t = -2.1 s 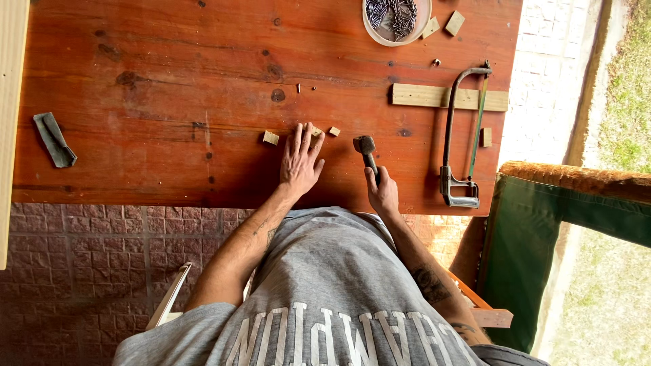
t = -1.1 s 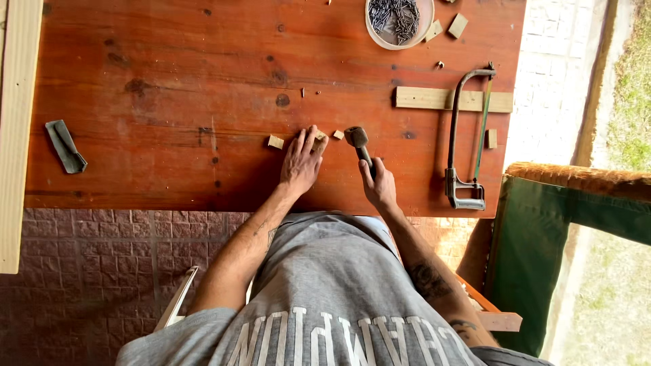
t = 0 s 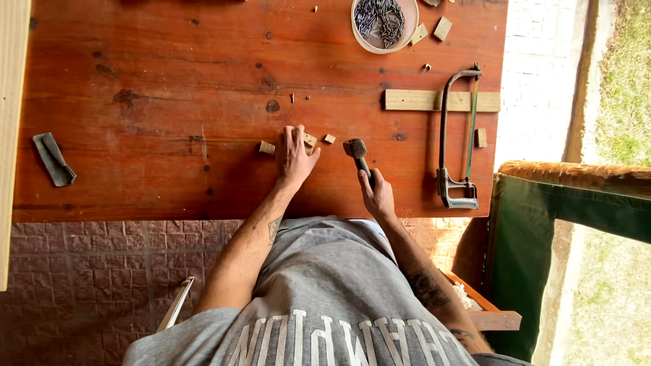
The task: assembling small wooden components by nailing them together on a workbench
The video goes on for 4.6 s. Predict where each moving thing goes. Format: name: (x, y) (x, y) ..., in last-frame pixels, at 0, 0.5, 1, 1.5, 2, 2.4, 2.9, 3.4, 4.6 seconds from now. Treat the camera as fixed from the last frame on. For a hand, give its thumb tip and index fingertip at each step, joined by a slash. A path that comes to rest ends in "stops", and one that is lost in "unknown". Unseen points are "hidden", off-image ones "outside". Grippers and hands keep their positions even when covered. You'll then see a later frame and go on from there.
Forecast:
small sledge hammer: (362, 166) (378, 165) (381, 166) (382, 167) (379, 167) (381, 166) (379, 164) (380, 166) (373, 164)
left hand: (317, 149)/(304, 130) (312, 145)/(300, 130) (313, 139)/(300, 129) (317, 144)/(314, 130) (318, 145)/(313, 133) (320, 146)/(312, 136) (318, 146)/(313, 136) (317, 147)/(312, 140) (316, 146)/(312, 142)
right hand: (361, 172)/(364, 180) (375, 172)/(379, 182) (380, 173)/(382, 182) (379, 173)/(383, 181) (378, 174)/(382, 182) (379, 173)/(383, 181) (377, 171)/(382, 178) (379, 171)/(383, 180) (370, 170)/(374, 178)

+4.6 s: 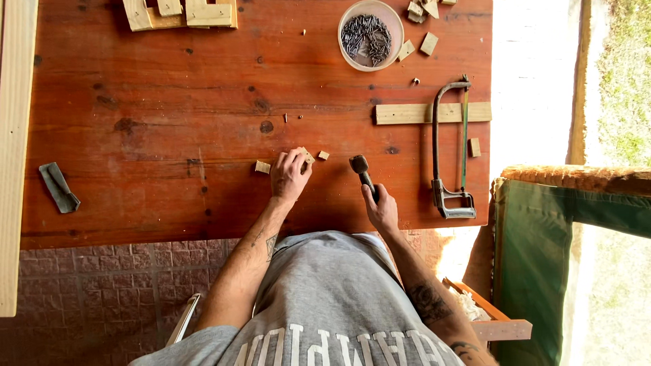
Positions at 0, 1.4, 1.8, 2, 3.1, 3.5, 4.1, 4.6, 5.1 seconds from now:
small sledge hammer: (366, 180) (328, 176) (332, 167) (332, 171) (330, 177) (327, 166) (327, 175) (333, 163) (330, 175)
left hand: (309, 164)/(305, 162) (307, 168)/(301, 148) stops
right hand: (363, 186)/(368, 194) (324, 181)/(337, 185) (326, 170)/(339, 177) (329, 176)/(342, 181) (326, 184)/(340, 184) (324, 176)/(337, 177) (322, 182)/(337, 183) (329, 168)/(342, 174) (325, 182)/(338, 182)

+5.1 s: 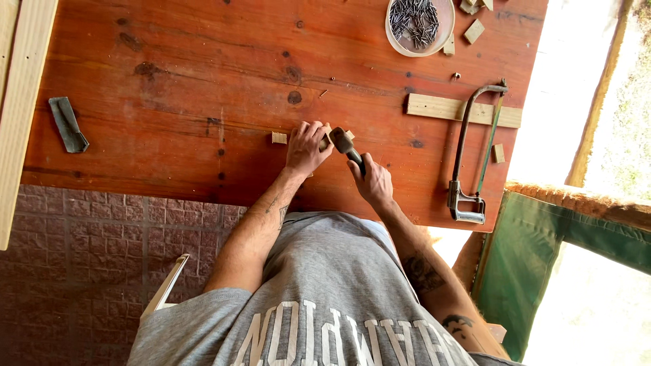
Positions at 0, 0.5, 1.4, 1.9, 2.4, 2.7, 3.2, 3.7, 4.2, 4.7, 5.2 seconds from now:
small sledge hammer: (354, 157) (368, 145) (403, 161) (409, 159) (411, 166) stops
small flat rectangular wood piece: hidden hidden (308, 174) (302, 171) (307, 169) (306, 174) (309, 178) (320, 178) (305, 178) (326, 175) (342, 171)
left hand: (329, 144)/(327, 127) (330, 144)/(327, 127) (321, 135)/(314, 127) (300, 178)/(298, 164) (302, 176)/(308, 164) (305, 181)/(308, 163) (315, 176)/(314, 178) (325, 171)/(324, 176) (311, 170)/(310, 176) (333, 163)/(324, 180) (346, 152)/(341, 172)
right hand: (348, 163)/(360, 166) (362, 149)/(374, 157) (395, 165)/(410, 170) (399, 164)/(419, 165) (354, 169)/(354, 165) (318, 175)/(318, 174) (324, 175)/(321, 192) (333, 177)/(325, 189) (305, 189)/(311, 195) (325, 183)/(331, 196) (342, 175)/(352, 186)

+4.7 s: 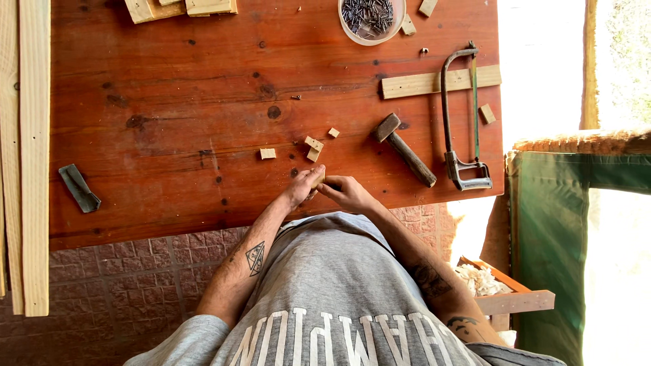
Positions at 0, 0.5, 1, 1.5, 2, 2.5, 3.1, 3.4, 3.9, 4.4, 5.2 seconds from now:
small nailed wooden block assembly: (314, 147) (314, 147) (314, 147) (315, 150) (318, 157) stops
small flat rectangular wood piece: (318, 177) (333, 169) (353, 135) (353, 135) (353, 135) (348, 139) (341, 154) (331, 160) stops
left hand: (324, 164)/(320, 183) (332, 151)/(333, 171) (295, 158)/(298, 163) (304, 157)/(316, 142) (314, 155)/(310, 146) (320, 177)/(317, 154) (319, 175)/(314, 153) stops
right hand: (317, 184)/(327, 195) (333, 172)/(345, 181) (348, 158)/(350, 160) (341, 174)/(341, 177) (348, 171)/(346, 175) (343, 143)/(344, 137) (340, 156)/(339, 142) (334, 156)/(331, 145) (329, 157)/(324, 149) (330, 165)/(324, 149) (328, 172)/(322, 149)

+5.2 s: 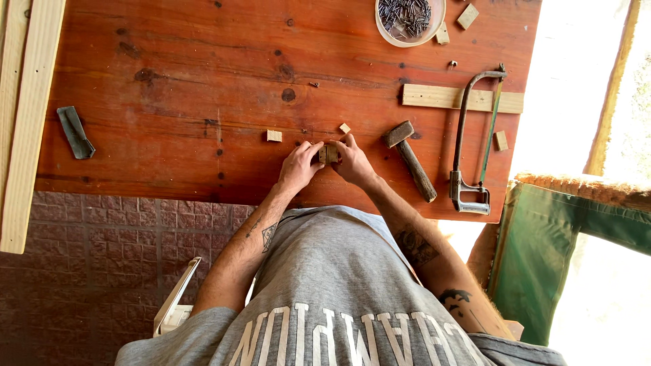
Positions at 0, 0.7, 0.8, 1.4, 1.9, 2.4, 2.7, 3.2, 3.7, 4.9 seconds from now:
small nailed wooden block assembly: (323, 154) (326, 150) (324, 150) (325, 155) (327, 150) (327, 149) (328, 148) (325, 148) (326, 148) (325, 140)
left hand: (323, 164)/(322, 143) (325, 166)/(320, 147) (325, 165)/(319, 147) (313, 162)/(325, 144) (319, 153)/(327, 143) (319, 149)/(327, 142) (320, 149)/(328, 143) (319, 150)/(327, 143) (324, 152)/(328, 142) (327, 170)/(331, 164)
right hand: (330, 166)/(329, 142) (346, 157)/(347, 147) (343, 159)/(345, 153) (348, 153)/(345, 147) (336, 157)/(337, 147) (332, 154)/(336, 148) (334, 155)/(339, 149) (332, 153)/(335, 148) (334, 152)/(337, 143) (337, 159)/(331, 151)

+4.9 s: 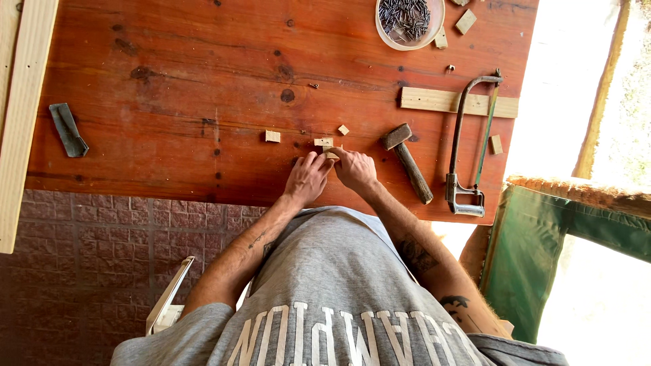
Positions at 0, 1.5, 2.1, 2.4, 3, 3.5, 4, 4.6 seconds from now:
left hand: (327, 173)/(330, 167) (330, 169)/(336, 156) (331, 167)/(335, 152) (330, 170)/(337, 155) (332, 159)/(334, 156) (332, 154)/(333, 148) (328, 154)/(325, 149) (333, 154)/(332, 153)
right hand: (337, 162)/(330, 154) (416, 17)/(411, 16) (396, 25)/(400, 22) (399, 19)/(400, 12) (340, 150)/(344, 148) (337, 152)/(340, 149) (344, 149)/(344, 142) (341, 154)/(343, 150)

